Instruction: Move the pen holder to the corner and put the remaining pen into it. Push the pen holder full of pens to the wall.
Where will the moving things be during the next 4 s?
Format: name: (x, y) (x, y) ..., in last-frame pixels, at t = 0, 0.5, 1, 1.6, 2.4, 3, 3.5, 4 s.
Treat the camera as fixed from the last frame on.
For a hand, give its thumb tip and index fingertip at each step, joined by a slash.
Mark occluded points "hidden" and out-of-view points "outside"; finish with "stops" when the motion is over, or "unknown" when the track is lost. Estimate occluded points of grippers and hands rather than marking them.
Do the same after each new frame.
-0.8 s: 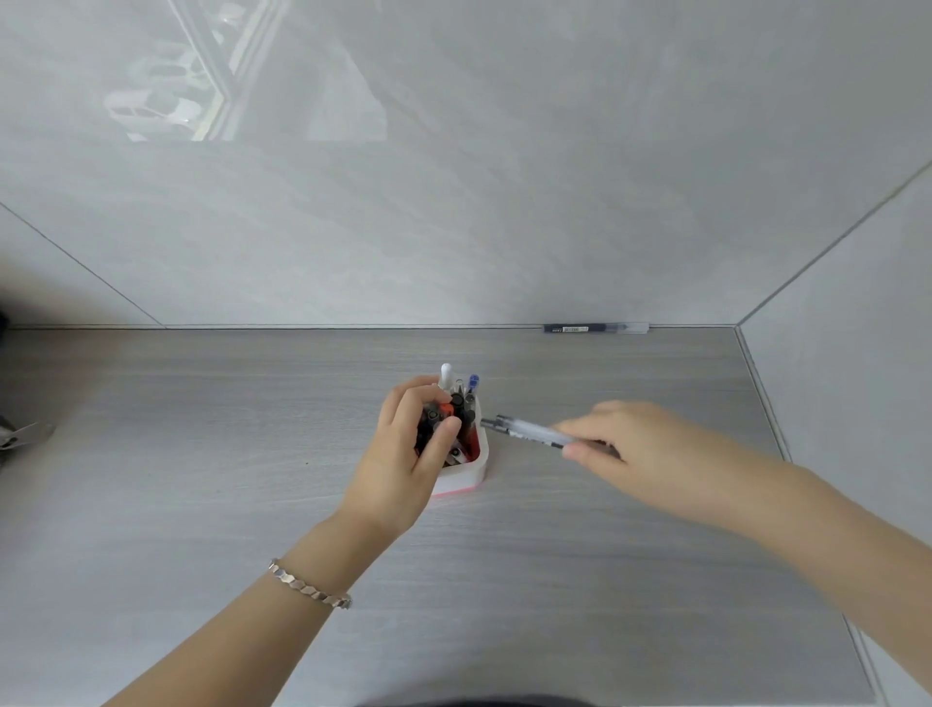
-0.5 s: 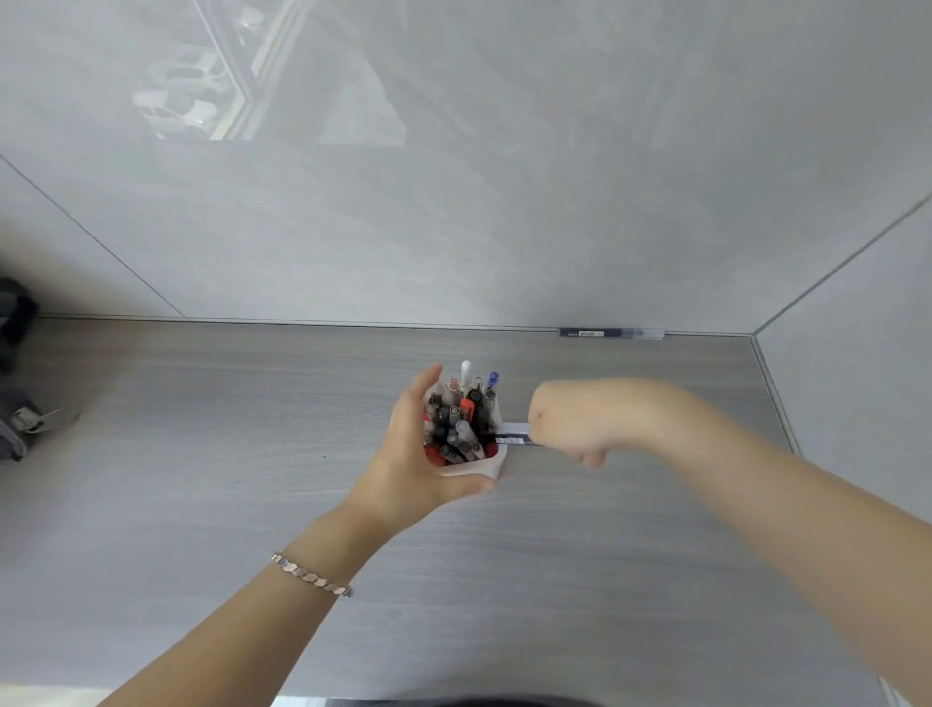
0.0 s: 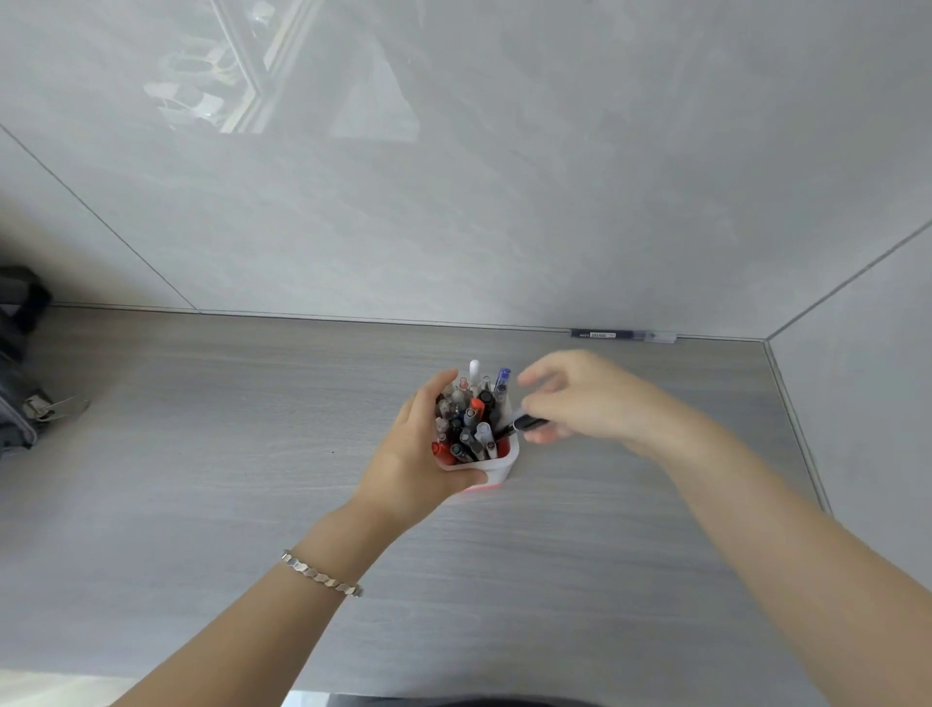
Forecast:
white and pink pen holder: (478, 453) (478, 451) (481, 439) (481, 449) (481, 460) (276, 347) (253, 355) (177, 403)
dark blue pen with clear cap: (623, 335) (623, 335) (626, 353) (588, 438) (503, 438) hidden hidden hidden
left hand: (484, 475)/(457, 370) (485, 477)/(461, 375) (488, 475)/(473, 387) (487, 477)/(465, 385) (489, 471)/(454, 376) (297, 355)/(293, 274) (293, 347)/(258, 257) (256, 164)/(271, 169)
right hand: (524, 405)/(506, 394) (516, 420)/(508, 403) (641, 358)/(643, 343) (582, 440)/(579, 438) (531, 409)/(521, 408) (458, 411)/(459, 405) (435, 409)/(439, 407) (467, 252)/(480, 252)

